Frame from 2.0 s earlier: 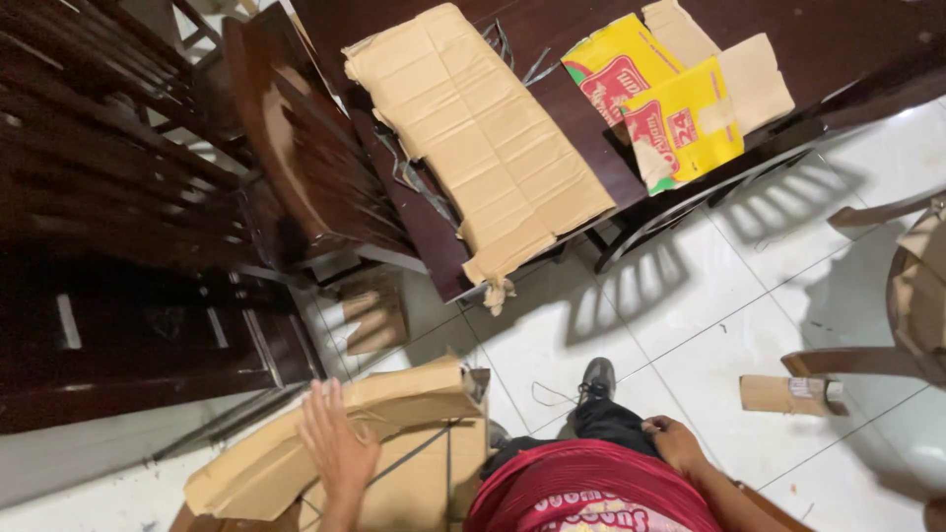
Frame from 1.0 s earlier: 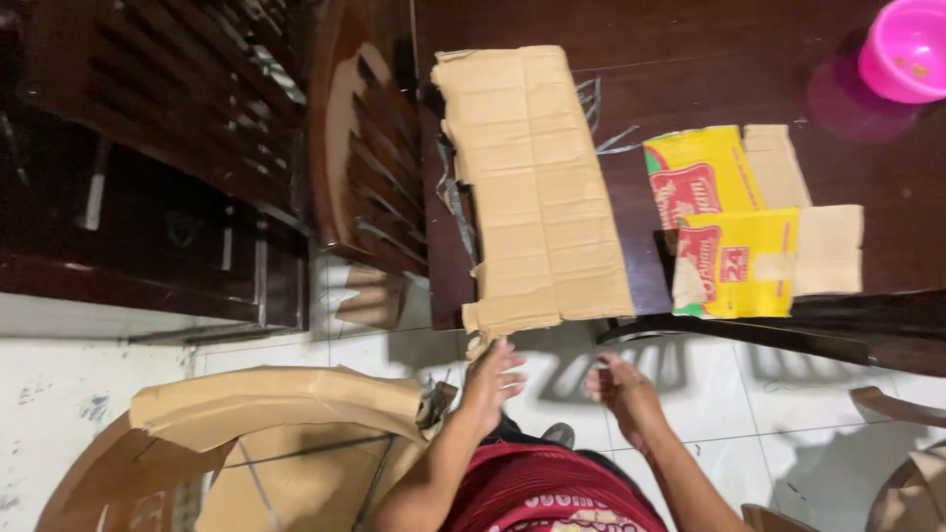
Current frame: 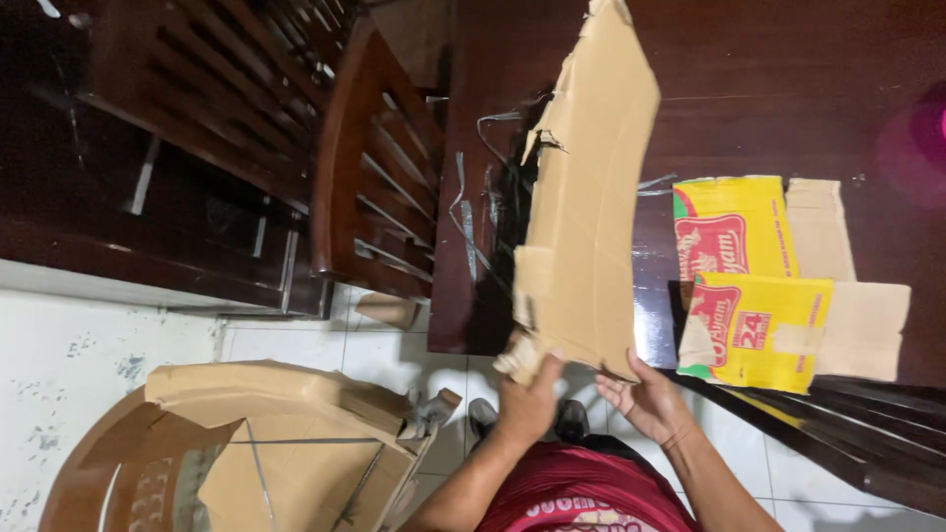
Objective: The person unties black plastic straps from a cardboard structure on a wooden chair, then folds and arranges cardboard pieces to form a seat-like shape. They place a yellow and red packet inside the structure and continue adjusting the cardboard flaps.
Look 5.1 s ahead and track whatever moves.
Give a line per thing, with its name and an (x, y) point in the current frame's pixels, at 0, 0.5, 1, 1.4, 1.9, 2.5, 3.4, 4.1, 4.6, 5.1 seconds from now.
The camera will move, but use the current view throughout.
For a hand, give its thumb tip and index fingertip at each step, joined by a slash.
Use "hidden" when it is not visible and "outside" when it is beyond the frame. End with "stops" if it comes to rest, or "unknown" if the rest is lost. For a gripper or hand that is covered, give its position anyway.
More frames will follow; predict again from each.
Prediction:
large plain brown cardboard sheet: (588, 207) (657, 196) (559, 243) (345, 351) outside outside outside outside stops
left hand: (555, 351)/(554, 333) (511, 377)/(511, 370) (454, 475)/(433, 468) outside outside outside outside outside outside outside
right hand: (627, 356)/(610, 353) (671, 335)/(655, 300) (584, 411)/(579, 380) outside/(420, 514) outside outside outside outside outside (452, 511)/(455, 526)

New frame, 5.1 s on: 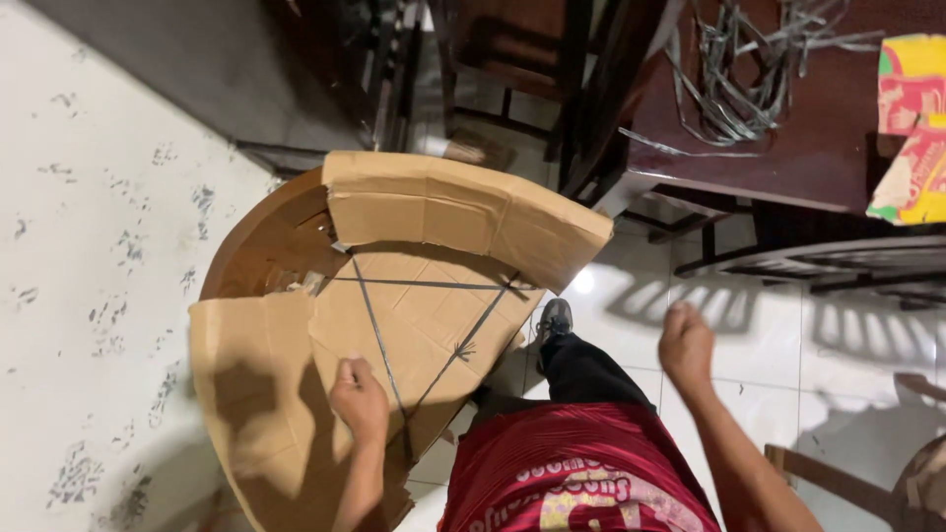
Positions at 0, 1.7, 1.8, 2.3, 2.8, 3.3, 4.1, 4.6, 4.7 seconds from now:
yellow and red printed cardboard piece: (916, 133) (916, 133) (916, 133) (916, 133) (916, 133) (916, 133) outside outside outside
left hand: (354, 360)/(367, 378) (679, 331)/(679, 337) (751, 327)/(707, 345) (736, 328)/(670, 344) (730, 315)/(677, 331) (685, 304)/(688, 307) (662, 328)/(647, 327) (631, 319)/(616, 316) (632, 304)/(620, 296)
right hand: (680, 305)/(670, 324) (694, 132)/(699, 141) (627, 123)/(645, 138) (621, 146)/(645, 177) (587, 185)/(617, 201) (748, 236)/(728, 227) (898, 124)/outside outside outside

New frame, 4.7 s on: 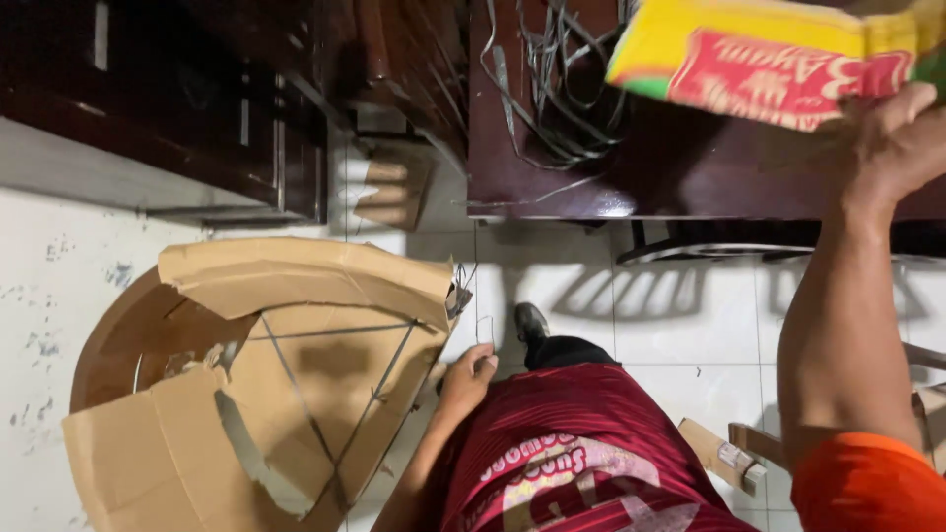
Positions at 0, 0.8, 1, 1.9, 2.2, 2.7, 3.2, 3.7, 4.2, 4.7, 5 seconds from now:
yellow and red printed cardboard piece: (791, 66) (410, 302) (342, 402) (236, 343) (234, 404) (176, 419) (114, 404) (1, 497) outside (134, 459) (90, 476)
left hand: (494, 356)/(491, 343) (246, 375)/(140, 300) (243, 364)/(280, 320) (229, 377)/(156, 338) (285, 429)/(229, 379) (258, 421)/(284, 424) (188, 431)/(217, 407) (47, 469)/(102, 430) (29, 524)/(76, 476) (107, 466)/(151, 427) (88, 470)/(107, 443)
right hand: (913, 89)/(892, 109) (566, 245)/(545, 201) (481, 272)/(460, 237) (378, 307)/(373, 307) (378, 399)/(373, 387) (312, 357)/(299, 307) (396, 319)/(398, 286) (420, 317)/(426, 277) (353, 392)/(350, 337) (289, 369)/(322, 324) (321, 357)/(324, 348)

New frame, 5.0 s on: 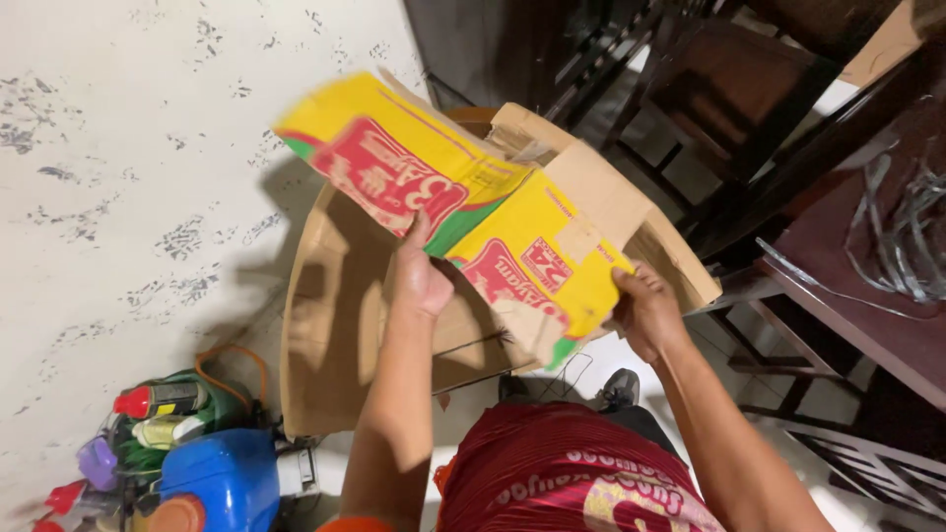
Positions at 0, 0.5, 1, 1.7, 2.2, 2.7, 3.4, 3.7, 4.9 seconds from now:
yellow and red printed cardboard piece: (480, 207) (506, 168) (454, 61) (489, 230) (499, 341) (503, 334) (516, 325) (564, 368) (529, 365)
left hand: (428, 205)/(440, 198) (509, 216)/(479, 199) (328, 61)/(326, 81) (370, 183)/(376, 181) (439, 304)/(443, 302) (507, 325)/(499, 295) (423, 352)/(406, 313) (480, 328)/(457, 245) (459, 264)/(458, 271)
right hand: (614, 269)/(608, 265) (649, 109)/(655, 80) (751, 87)/(701, 61) (588, 242)/(598, 215) (572, 316)/(588, 292) (546, 341)/(555, 331) (569, 299)/(567, 288) (549, 334)/(548, 340) (598, 357)/(590, 345)

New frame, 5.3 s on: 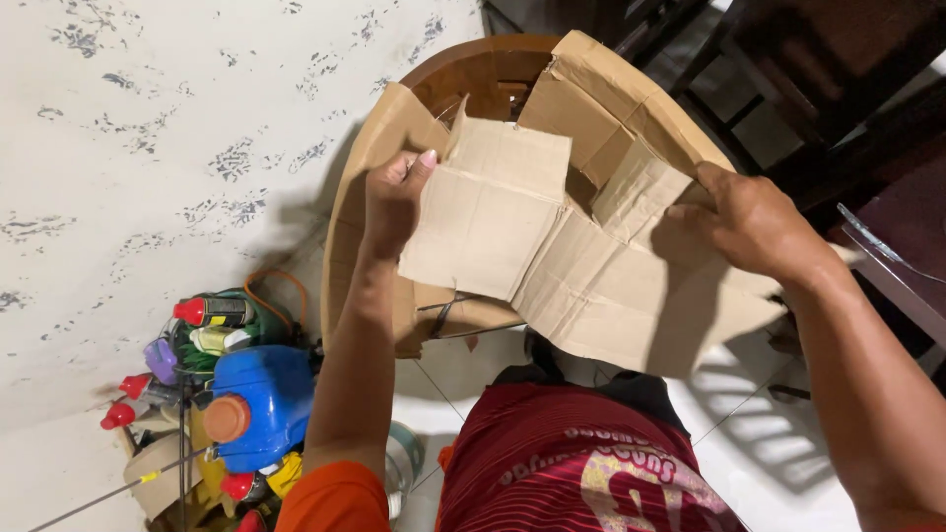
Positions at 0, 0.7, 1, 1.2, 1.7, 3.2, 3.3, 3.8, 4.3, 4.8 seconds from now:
yellow and red printed cardboard piece: (576, 244) (611, 266) (610, 288) (601, 304) (591, 309) (495, 141) (479, 119) (457, 145) (476, 109) (492, 107)
left hand: (430, 155)/(425, 185) (478, 234)/(512, 185) (465, 251)/(497, 218) (461, 272)/(494, 252) (489, 282)/(476, 280) (345, 154)/(346, 128) (320, 125)/(316, 102) (320, 118)/(317, 104) (356, 91)/(365, 70) (431, 76)/(436, 41)
right hand: (679, 215)/(715, 214) (688, 216)/(699, 197) (703, 211)/(685, 178) (681, 227)/(652, 192) (640, 248)/(631, 237) (536, 50)/(535, 46) (509, 14)/outside (530, 80)/(528, 31) (539, 13)/(543, 10) (511, 25)/outside

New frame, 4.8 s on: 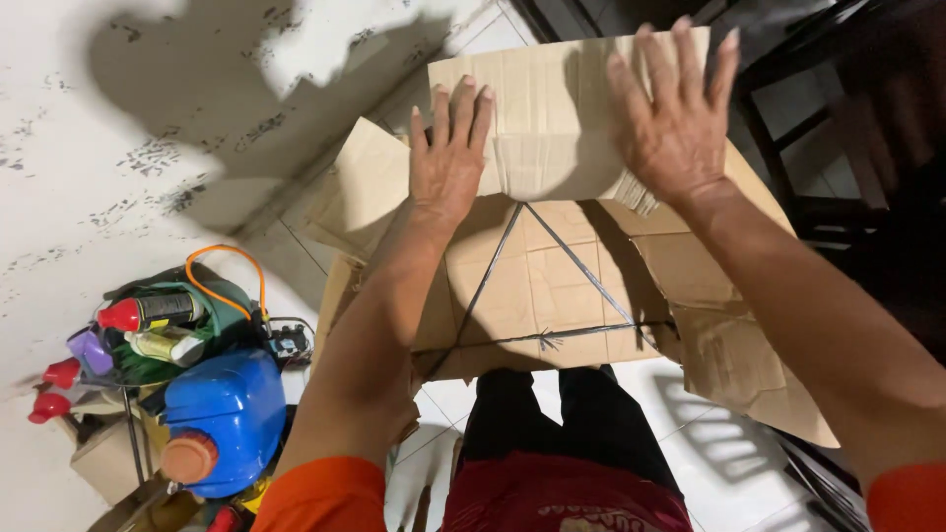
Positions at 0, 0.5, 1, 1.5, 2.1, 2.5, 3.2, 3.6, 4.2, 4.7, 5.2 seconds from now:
yellow and red printed cardboard piece: (532, 140) (524, 127) (534, 121) (486, 131) (489, 132) (513, 114) (570, 202) (567, 343) stops
left hand: (469, 130)/(488, 91) (507, 143)/(499, 66) (527, 130)/(516, 84) (434, 193)/(386, 143) (415, 207)/(375, 183) (412, 202)/(374, 173) (507, 276)/(501, 229) unknown
right hand: (617, 108)/(615, 49) (596, 138)/(603, 75) (566, 130)/(585, 90) (563, 131)/(589, 95) (561, 135)/(590, 96) (574, 110)/(567, 54) (648, 501)/(654, 493) (689, 494)/(682, 486) (700, 503)/(696, 485) (734, 497)/(726, 486) (760, 474)/(746, 456)

